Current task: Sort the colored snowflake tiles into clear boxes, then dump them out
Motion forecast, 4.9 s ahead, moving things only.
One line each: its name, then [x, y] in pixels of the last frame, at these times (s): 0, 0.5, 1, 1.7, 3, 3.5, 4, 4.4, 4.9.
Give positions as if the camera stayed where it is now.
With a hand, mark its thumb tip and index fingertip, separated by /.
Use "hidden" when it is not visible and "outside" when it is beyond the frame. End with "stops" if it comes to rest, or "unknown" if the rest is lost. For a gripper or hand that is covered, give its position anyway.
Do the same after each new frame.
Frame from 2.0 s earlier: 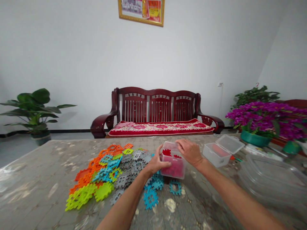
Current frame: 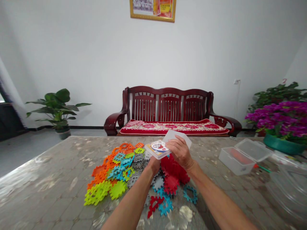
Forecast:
clear plastic box with labeled hinged lid: [170, 144] [200, 140] [203, 145] [210, 142] [219, 144] stops
stack of large clear plastic containers: [289, 192] [289, 192] [289, 192] [289, 192] [289, 192] outside [283, 182] stops
right hand: [170, 150]/[165, 147] [209, 135]/[206, 136] [211, 145]/[215, 141] [213, 147]/[208, 145] outside [306, 192]/[306, 190] unknown

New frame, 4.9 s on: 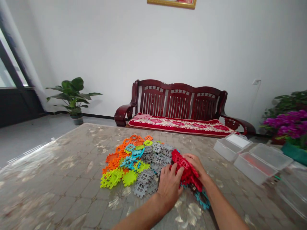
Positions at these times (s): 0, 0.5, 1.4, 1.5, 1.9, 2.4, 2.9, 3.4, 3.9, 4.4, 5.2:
bunch of red snowflake tiles: [185, 170] [185, 173] [177, 174] [177, 174] [185, 174] [191, 180] [179, 174] [175, 171] [165, 172] [155, 175] [153, 174]
pile of multicolored snowflake tiles: [137, 164] [138, 162] [136, 163] [136, 163] [138, 162] [140, 164] [132, 161] [132, 161] [128, 161] [115, 167] [113, 165]
left hand: [183, 186]/[183, 168] [160, 155]/[161, 152] [154, 170]/[154, 150] [155, 170]/[155, 150] [159, 166]/[165, 153] [185, 200]/[184, 175] [157, 171]/[158, 160] [157, 141]/[155, 137] [145, 143]/[145, 140] [125, 144]/[125, 140] [116, 137]/[115, 135]
right hand: [183, 155]/[180, 158] [176, 146]/[174, 146] [152, 147]/[156, 151] [152, 147]/[156, 151] [171, 142]/[167, 145] [181, 157]/[180, 152] [168, 152]/[167, 147] [163, 150]/[164, 145] [152, 152]/[153, 145] [138, 152]/[138, 147] [157, 157]/[161, 152]

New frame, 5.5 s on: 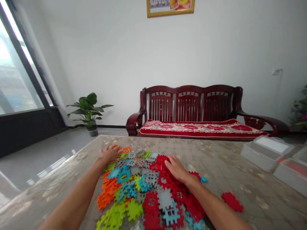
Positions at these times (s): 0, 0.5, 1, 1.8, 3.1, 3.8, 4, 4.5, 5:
bunch of red snowflake tiles: [170, 190] [176, 193] [168, 186] [166, 187] [148, 180] [142, 178] [137, 180] [136, 183] [135, 183]
pile of multicolored snowflake tiles: [128, 184] [125, 184] [117, 182] [109, 182] [99, 183] [97, 185] [98, 184] [96, 195] [96, 195]
left hand: [123, 151]/[123, 149] outside/[190, 201] [153, 219]/[159, 195] [133, 197]/[137, 180] [140, 176]/[146, 169] [156, 153]/[153, 149] [149, 153]/[147, 150] [198, 182]/[194, 169] [190, 187]/[185, 173]
right hand: [168, 166]/[169, 161] [208, 185]/[207, 175] [185, 183]/[186, 170] [182, 172]/[181, 165] [186, 173]/[184, 168] [186, 174]/[184, 167] [187, 171]/[184, 167] [201, 161]/[196, 157] [201, 162]/[198, 157]

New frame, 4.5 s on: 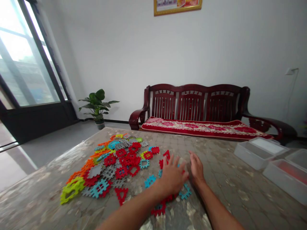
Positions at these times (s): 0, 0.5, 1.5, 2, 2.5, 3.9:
bunch of red snowflake tiles: [130, 166] [130, 167] [118, 166] [119, 164] [119, 164] [110, 162]
pile of multicolored snowflake tiles: [100, 165] [100, 165] [100, 165] [100, 165] [93, 167] [85, 169]
left hand: [186, 172]/[184, 162] [179, 177]/[176, 165] [150, 164]/[151, 157] [178, 157]/[172, 147] [157, 147]/[152, 141] [145, 166]/[147, 157]

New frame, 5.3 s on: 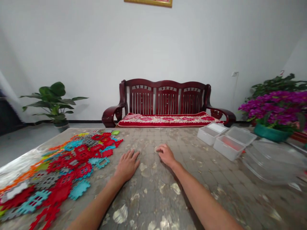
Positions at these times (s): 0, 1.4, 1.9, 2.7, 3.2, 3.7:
bunch of red snowflake tiles: [74, 166] [74, 166] [74, 166] [87, 158] [104, 162] [107, 164]
pile of multicolored snowflake tiles: [50, 169] [50, 169] [50, 169] [40, 174] [44, 173] [46, 174]
left hand: [138, 160]/[139, 153] [136, 160]/[137, 153] [138, 155]/[138, 147] [106, 152]/[103, 145] [137, 152]/[136, 145] [111, 150]/[112, 145]
right hand: [161, 154]/[156, 152] [221, 143]/[221, 139] [202, 142]/[201, 136] [174, 151]/[174, 147] stops

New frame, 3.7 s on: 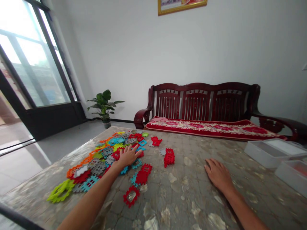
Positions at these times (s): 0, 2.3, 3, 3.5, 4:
bunch of red snowflake tiles: [139, 165] [156, 157] [156, 157] [156, 157] [162, 158]
pile of multicolored snowflake tiles: [98, 163] [106, 155] [113, 147] [113, 149] [106, 155]
left hand: [142, 151]/[142, 146] [148, 141]/[147, 142] [144, 135]/[142, 132] [151, 144]/[150, 142] [167, 144]/[167, 140]

